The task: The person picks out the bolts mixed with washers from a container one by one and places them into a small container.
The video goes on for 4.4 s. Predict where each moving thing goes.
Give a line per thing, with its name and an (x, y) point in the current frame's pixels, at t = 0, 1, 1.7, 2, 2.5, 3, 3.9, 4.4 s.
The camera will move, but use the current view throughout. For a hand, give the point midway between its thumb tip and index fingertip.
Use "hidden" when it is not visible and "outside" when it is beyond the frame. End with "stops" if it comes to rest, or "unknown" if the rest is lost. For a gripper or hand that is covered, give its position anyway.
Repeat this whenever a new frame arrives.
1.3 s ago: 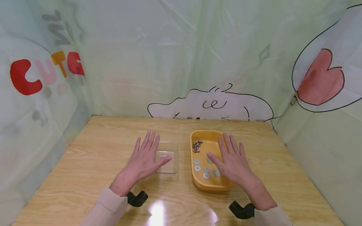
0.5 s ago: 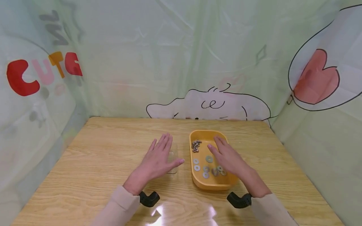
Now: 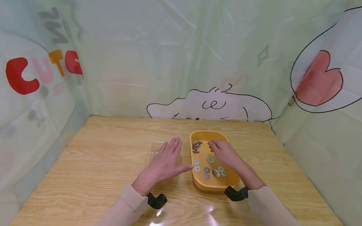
right hand: (217, 144) (213, 145) (208, 148) (206, 150) (202, 151) (201, 152) (203, 150) (204, 145)

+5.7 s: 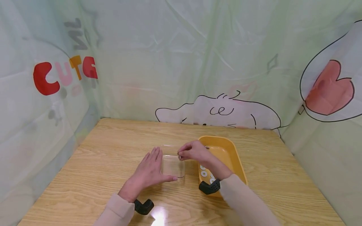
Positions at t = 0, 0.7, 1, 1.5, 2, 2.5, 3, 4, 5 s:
small metal bolt: (180, 158) (170, 162) (169, 162) (169, 168) (169, 168) (169, 168) hidden hidden hidden
right hand: (187, 154) (177, 158) (177, 159) (179, 156) (182, 154) (191, 150) (201, 146) (214, 150) (210, 156)

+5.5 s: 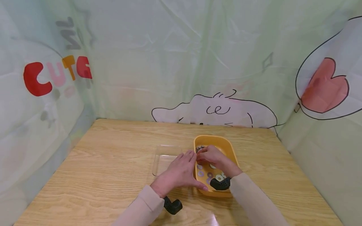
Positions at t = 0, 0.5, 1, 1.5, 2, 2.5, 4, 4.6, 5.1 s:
small metal bolt: hidden hidden hidden hidden (198, 155) (198, 152) (184, 152) (176, 156) (171, 160)
right hand: (204, 155) (203, 157) (204, 154) (204, 153) (206, 150) (207, 147) (190, 148) (183, 151) (177, 154)

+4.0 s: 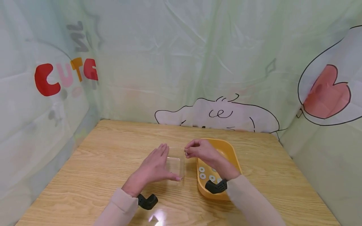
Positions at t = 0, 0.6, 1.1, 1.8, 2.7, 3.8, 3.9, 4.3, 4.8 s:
small metal bolt: (186, 154) (179, 158) (173, 162) (171, 164) hidden hidden hidden hidden hidden
right hand: (193, 150) (186, 153) (180, 156) (178, 159) (186, 156) (207, 148) (208, 147) (215, 148) (216, 151)

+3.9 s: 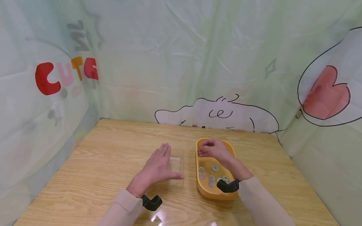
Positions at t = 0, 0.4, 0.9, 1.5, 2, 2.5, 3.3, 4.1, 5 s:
right hand: (208, 147) (215, 148) (216, 151) (213, 153) (210, 155) (207, 158) (206, 156) (206, 155) (209, 148)

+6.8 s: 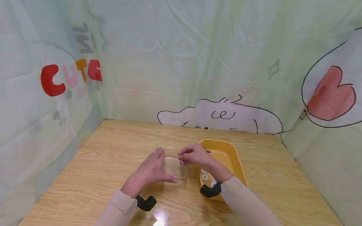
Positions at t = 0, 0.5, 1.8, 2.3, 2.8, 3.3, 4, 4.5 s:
right hand: (188, 156) (183, 159) (194, 154) (203, 151) (213, 148) (219, 150) (215, 153) (213, 156)

